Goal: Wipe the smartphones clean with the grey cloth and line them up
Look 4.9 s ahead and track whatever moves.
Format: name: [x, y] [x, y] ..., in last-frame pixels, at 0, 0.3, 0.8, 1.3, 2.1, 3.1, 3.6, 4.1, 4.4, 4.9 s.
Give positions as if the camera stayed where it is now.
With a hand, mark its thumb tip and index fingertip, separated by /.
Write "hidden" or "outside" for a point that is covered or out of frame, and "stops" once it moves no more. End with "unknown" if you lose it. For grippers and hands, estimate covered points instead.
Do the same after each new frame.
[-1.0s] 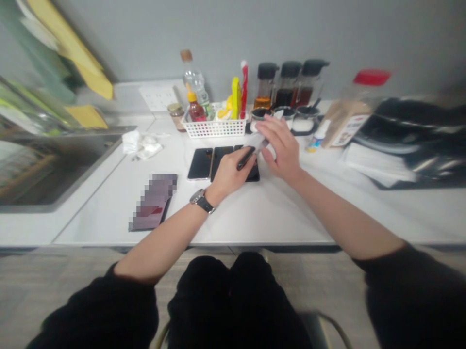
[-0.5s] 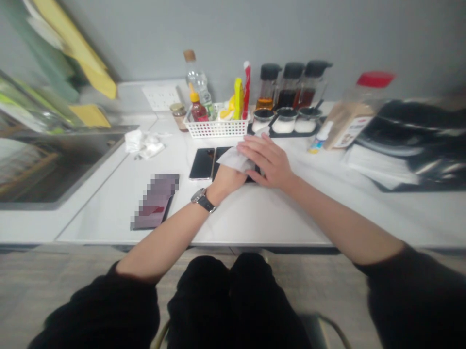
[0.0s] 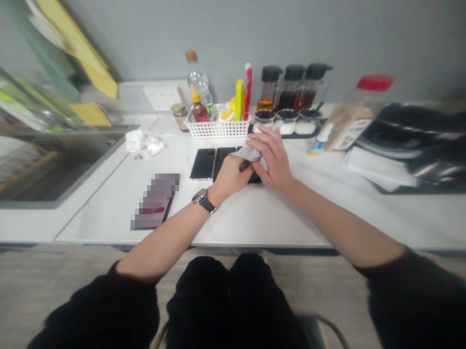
teal-backed smartphone: [253, 155] [258, 156] [255, 160] [261, 147] [255, 140] [252, 146] [251, 150] [256, 148] [241, 156] [240, 158]
thin grey cloth: [252, 150] [266, 143] [245, 158] [237, 163] [286, 121] [256, 149] [262, 153] [278, 144] [255, 156] [247, 162]
left hand: [254, 162]/[256, 164] [258, 163]/[261, 161] [256, 162]/[256, 164] [257, 164]/[254, 163] [250, 147]/[243, 147] [240, 155]/[248, 147] [243, 156]/[251, 148] [256, 156]/[255, 154] [254, 155]/[258, 149] [251, 157]/[253, 153]
right hand: [253, 167]/[244, 144] [266, 153]/[254, 140] [254, 168]/[237, 151] [246, 177]/[229, 161] [300, 122]/[287, 126] [267, 153]/[258, 129] [273, 153]/[259, 137] [284, 145]/[269, 136] [267, 161]/[253, 149] [263, 161]/[247, 149]

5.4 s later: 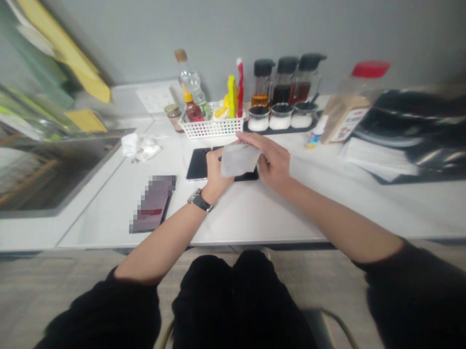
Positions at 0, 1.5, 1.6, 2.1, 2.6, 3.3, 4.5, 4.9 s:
thin grey cloth: [240, 159] [257, 143] [252, 149] [259, 141] [246, 154] [243, 163] [229, 161] [243, 146]
left hand: [242, 155]/[244, 152] [250, 154]/[247, 137] [249, 155]/[249, 139] [253, 155]/[245, 136] [253, 151]/[244, 118] [227, 131]/[249, 142] [233, 137]/[248, 151] [233, 141]/[246, 142]
right hand: [257, 157]/[239, 137] [265, 147]/[251, 121] [259, 154]/[247, 123] [269, 142]/[249, 132] [251, 155]/[236, 147] [256, 161]/[238, 151] [239, 164]/[232, 162] [249, 149]/[239, 144]

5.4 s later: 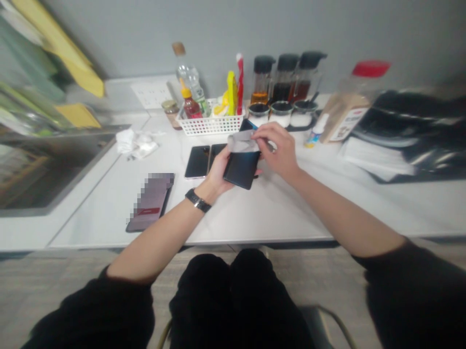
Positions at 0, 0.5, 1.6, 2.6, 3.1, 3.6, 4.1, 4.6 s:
teal-backed smartphone: [243, 154] [242, 153] [244, 157] [234, 151] [225, 147] [214, 144] [235, 149] [240, 155]
thin grey cloth: [243, 142] [245, 143] [243, 124] [232, 136] [223, 151] [219, 154] [238, 131] [241, 127]
left hand: [233, 139]/[251, 140] [230, 137]/[249, 137] [237, 138]/[249, 138] [221, 137]/[241, 131] [211, 134]/[234, 131] [201, 134]/[221, 128] [221, 132]/[239, 128] [230, 135]/[243, 130]
right hand: [255, 143]/[248, 142] [251, 143]/[245, 140] [241, 166]/[234, 125] [230, 186]/[224, 143] [226, 199]/[212, 154] [228, 201]/[213, 156] [229, 183]/[225, 138] [232, 178]/[229, 132]

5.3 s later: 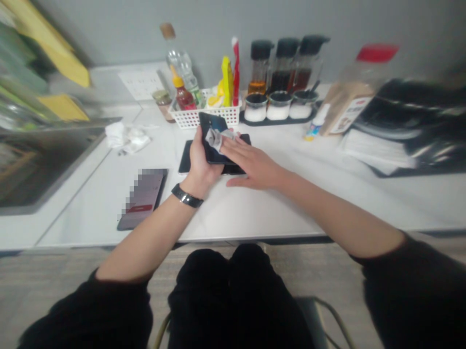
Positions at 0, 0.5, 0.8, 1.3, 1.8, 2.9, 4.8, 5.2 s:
teal-backed smartphone: [216, 138] [230, 145] [208, 138] [243, 147] [247, 153] [247, 165] [244, 181] [249, 180]
thin grey cloth: [220, 139] [228, 131] [205, 153] [256, 97] [245, 119] [209, 101] [235, 139] [252, 143]
left hand: [201, 125]/[223, 119] [218, 131]/[232, 124] [191, 123]/[215, 115] [242, 134]/[249, 126] [251, 136]/[262, 140] [248, 139]/[264, 150] [266, 156]/[265, 159] [268, 156]/[264, 168]
right hand: [224, 191]/[210, 146] [226, 177]/[216, 137] [224, 195]/[203, 150] [245, 139]/[248, 106] [275, 109]/[251, 124] [257, 132]/[249, 135] [266, 161]/[266, 152] [276, 154]/[272, 150]

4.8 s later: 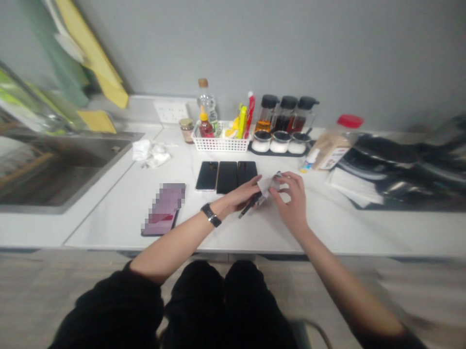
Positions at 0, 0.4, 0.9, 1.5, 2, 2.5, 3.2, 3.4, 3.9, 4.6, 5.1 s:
teal-backed smartphone: [252, 202] [256, 201] [254, 198] [257, 191] [253, 191] [256, 192] [261, 187] [278, 178] [271, 178] stops
thin grey cloth: [269, 186] [273, 186] [254, 193] [256, 217] [251, 211] [269, 221] [311, 215] stops
left hand: [271, 184]/[270, 186] [273, 184]/[268, 193] [252, 168]/[262, 175] [251, 165]/[268, 175] [246, 169]/[265, 178] [243, 168]/[267, 178] [246, 162]/[263, 168] [261, 174]/[256, 162] [269, 199]/[267, 183] [264, 195]/[266, 185] [264, 195]/[264, 184]
right hand: [271, 188]/[271, 181] [278, 183]/[276, 179] [259, 201]/[251, 192] [255, 247]/[245, 213] [249, 236]/[248, 210] [283, 221]/[268, 216] [266, 192]/[261, 190] [280, 182]/[276, 181] [271, 179]/[271, 184] [272, 180]/[274, 182] [327, 193]/[328, 189]

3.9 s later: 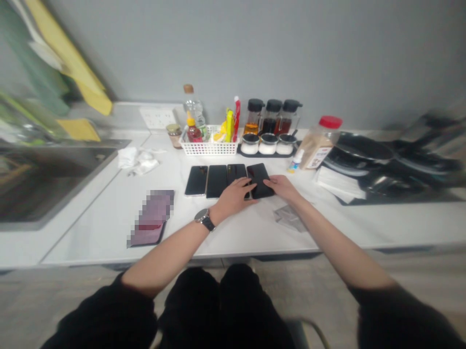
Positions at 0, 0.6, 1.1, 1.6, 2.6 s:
right hand: [261, 181]/[262, 186] [262, 182]/[265, 184] [315, 193]/[316, 188] [308, 146]/[309, 144] [296, 152]/[300, 150]

